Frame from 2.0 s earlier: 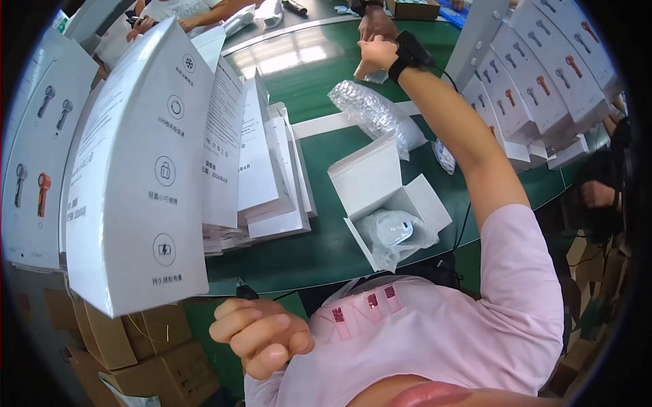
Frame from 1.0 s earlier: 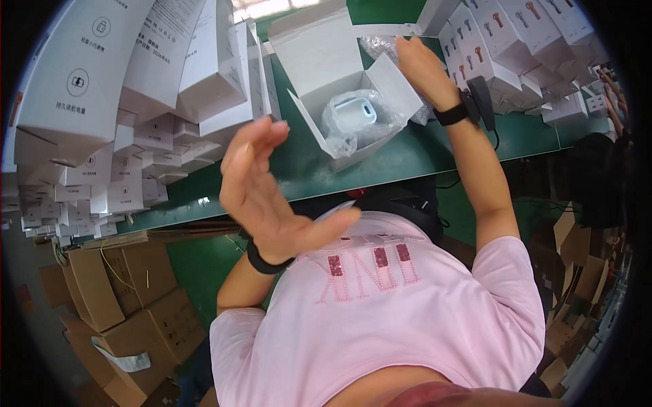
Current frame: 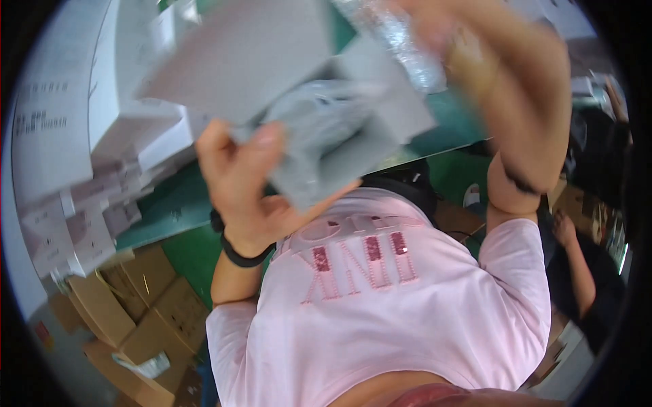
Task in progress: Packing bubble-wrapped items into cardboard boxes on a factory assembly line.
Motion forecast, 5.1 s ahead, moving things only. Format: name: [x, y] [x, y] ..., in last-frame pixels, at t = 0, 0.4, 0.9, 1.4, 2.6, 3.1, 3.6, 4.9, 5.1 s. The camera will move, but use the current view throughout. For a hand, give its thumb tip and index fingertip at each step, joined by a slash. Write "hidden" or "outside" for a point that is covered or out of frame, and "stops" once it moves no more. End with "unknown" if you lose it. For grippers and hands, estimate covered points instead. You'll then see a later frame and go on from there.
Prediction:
white cardboard product box: [306, 117] [310, 119] [326, 114] [288, 103] [325, 99] [323, 105] [439, 187] [574, 94] [574, 94]
bubble-wrapped blue handheld fan: [316, 122] [314, 122] [312, 114] [290, 109] hidden hidden hidden hidden hidden
small plastic bag with blue accessory: hidden hidden [523, 23] [326, 149] hidden hidden hidden hidden hidden
left hand: [338, 184]/[270, 131] [335, 189]/[241, 138] [343, 178]/[252, 129] [329, 167]/[240, 117] [342, 155]/[242, 76] [333, 167]/[280, 90] [386, 254]/[391, 123] unknown
right hand: [424, 14]/outside [432, 48]/[415, 28] [523, 15]/outside [396, 188]/[365, 166] [348, 152]/[317, 123] [351, 184]/[312, 153] [439, 234]/[474, 135] unknown

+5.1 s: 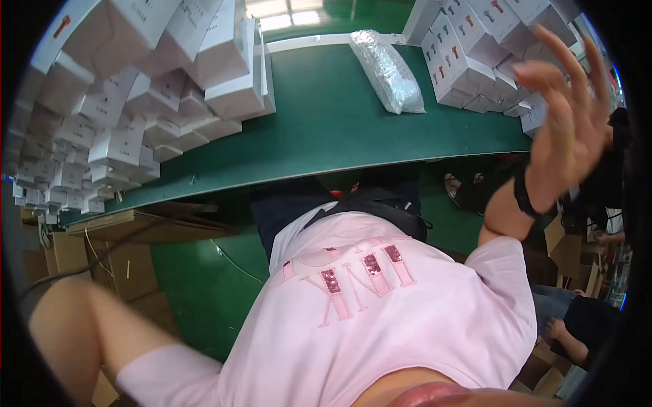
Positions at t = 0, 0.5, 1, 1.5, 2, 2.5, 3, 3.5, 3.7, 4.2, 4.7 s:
bubble-wrapped blue handheld fan: [388, 71] [388, 71] [388, 71] [392, 74] [365, 98] [328, 107] [398, 109] [396, 117] [427, 134] [439, 156] [527, 175]
white cardboard product box: [117, 25] [117, 25] [117, 25] [117, 25] [117, 25] [117, 25] [117, 25] [146, 1] outside [415, 44] [411, 70]
right hand: [561, 93]/[574, 43] outside outside [383, 71]/[399, 40] [443, 89]/[437, 55] [377, 111]/[378, 52] [471, 63]/[445, 36] [452, 54]/[417, 45] [469, 86]/[448, 74] [475, 115]/[470, 107] [594, 170]/[587, 167]

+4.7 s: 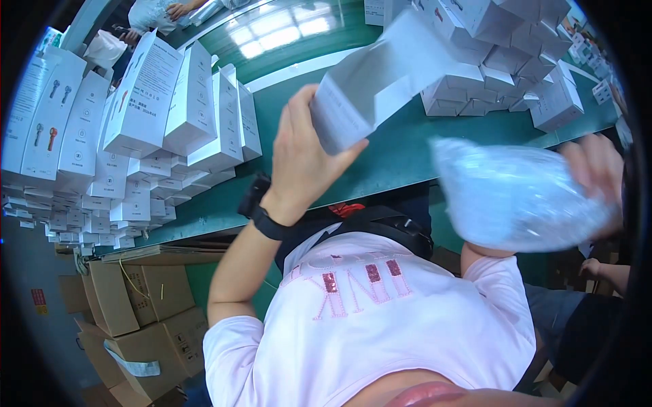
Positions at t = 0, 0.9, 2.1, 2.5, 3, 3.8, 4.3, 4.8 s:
bubble-wrapped blue handheld fan: [520, 196] [364, 98] [263, 145] [266, 149] [270, 154] stops
white cardboard product box: [372, 92] [362, 149] [301, 132] [298, 112] [301, 137] [299, 131] [303, 141] [279, 132]
small plastic bag with blue accessory: hidden hidden [362, 22] [274, 149] [263, 133] stops
white cardboard product box: hidden [322, 22] [322, 22] [322, 22] [319, 6] [136, 83] [126, 104] [126, 104]
bubble-wrapped blue handheld fan: hidden hidden outside outside outside outside [339, 8] [359, 58]
left hand: [359, 140]/[319, 84] [372, 171]/[320, 105] [288, 154]/[265, 107] [305, 160]/[270, 104] [312, 187]/[270, 117] [304, 178]/[267, 118] [302, 191]/[272, 133] [289, 186]/[233, 121]
right hand: [609, 182]/[597, 182] [550, 8]/[490, 31] [360, 20]/[353, 11] [300, 139]/[293, 134] outside [99, 5]/[123, 2] [329, 22]/[353, 14] [366, 66]/[374, 41]

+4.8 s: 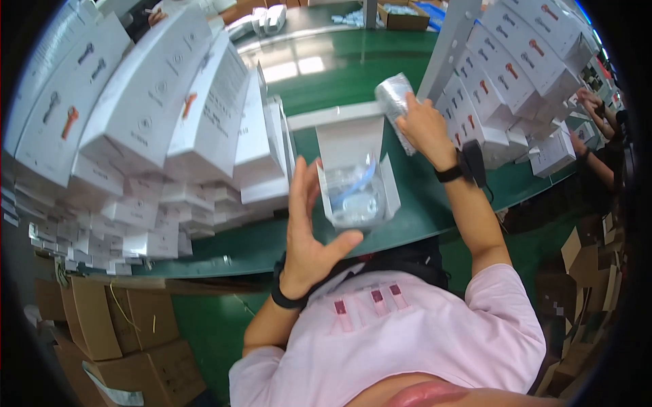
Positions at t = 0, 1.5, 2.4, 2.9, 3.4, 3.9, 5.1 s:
white cardboard product box: [357, 183] [364, 196] [360, 195] [364, 193] [374, 195] [405, 197] [549, 165]
bubble-wrapped blue handheld fan: [399, 110] [425, 127] stops
left hand: [365, 237]/[299, 161] [371, 214]/[346, 178] [362, 220]/[349, 177] [353, 217]/[362, 197] [337, 224]/[345, 210] [359, 244]/[347, 201] [367, 234]/[376, 218]
right hand: [403, 117]/[411, 94] [393, 219]/[371, 200] [400, 205]/[368, 197] [395, 214]/[380, 194] [370, 224]/[386, 154] [391, 234]/[405, 168] [469, 179]/[467, 156]

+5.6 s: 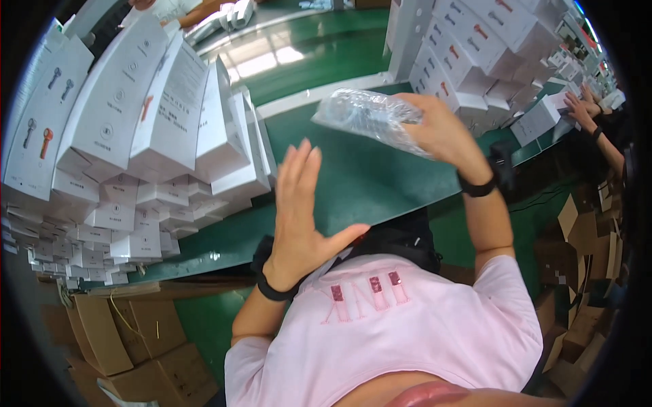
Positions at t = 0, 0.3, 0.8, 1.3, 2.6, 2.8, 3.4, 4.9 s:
bubble-wrapped blue handheld fan: [375, 120] [368, 167] [340, 184] [326, 187] [278, 2] outside stops
white cardboard product box: hidden hidden [370, 31] [370, 31] [370, 31] [370, 31] [320, 145] [298, 153]
bubble-wrapped blue handheld fan: hidden hidden hidden hidden [350, 27] [350, 27] [350, 27] [377, 174]
left hand: [357, 222]/[319, 149] [349, 211]/[332, 167] [341, 231]/[341, 189] [298, 235]/[355, 201] [287, 251]/[294, 259] [305, 251]/[290, 233] [306, 235]/[295, 225] [333, 221]/[312, 191]
right hand: [394, 129]/[388, 110] [396, 160]/[393, 94] [378, 165]/[384, 138] [350, 196]/[373, 176] [261, 21]/[274, 6] [276, 8]/outside [302, 61]/[291, 53] [417, 176]/[403, 125]

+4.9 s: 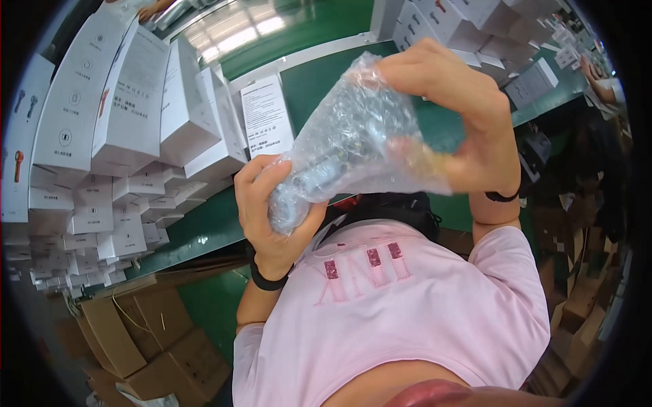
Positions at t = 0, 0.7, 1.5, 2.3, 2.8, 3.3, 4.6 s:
bubble-wrapped blue handheld fan: [346, 142] [278, 145] [305, 56] outside outside outside hidden
white cardboard product box: hidden hidden hidden outside outside outside [252, 97]
left hand: [316, 196]/[287, 166] [295, 215]/[273, 160] [291, 220]/[261, 166] [287, 227]/[273, 222] [283, 217]/[273, 209] [289, 241]/[278, 232] [318, 233]/[301, 186]
right hand: [399, 141]/[376, 83] [316, 166]/[318, 89] [320, 21]/[316, 26] outside outside outside [297, 127]/[239, 144]

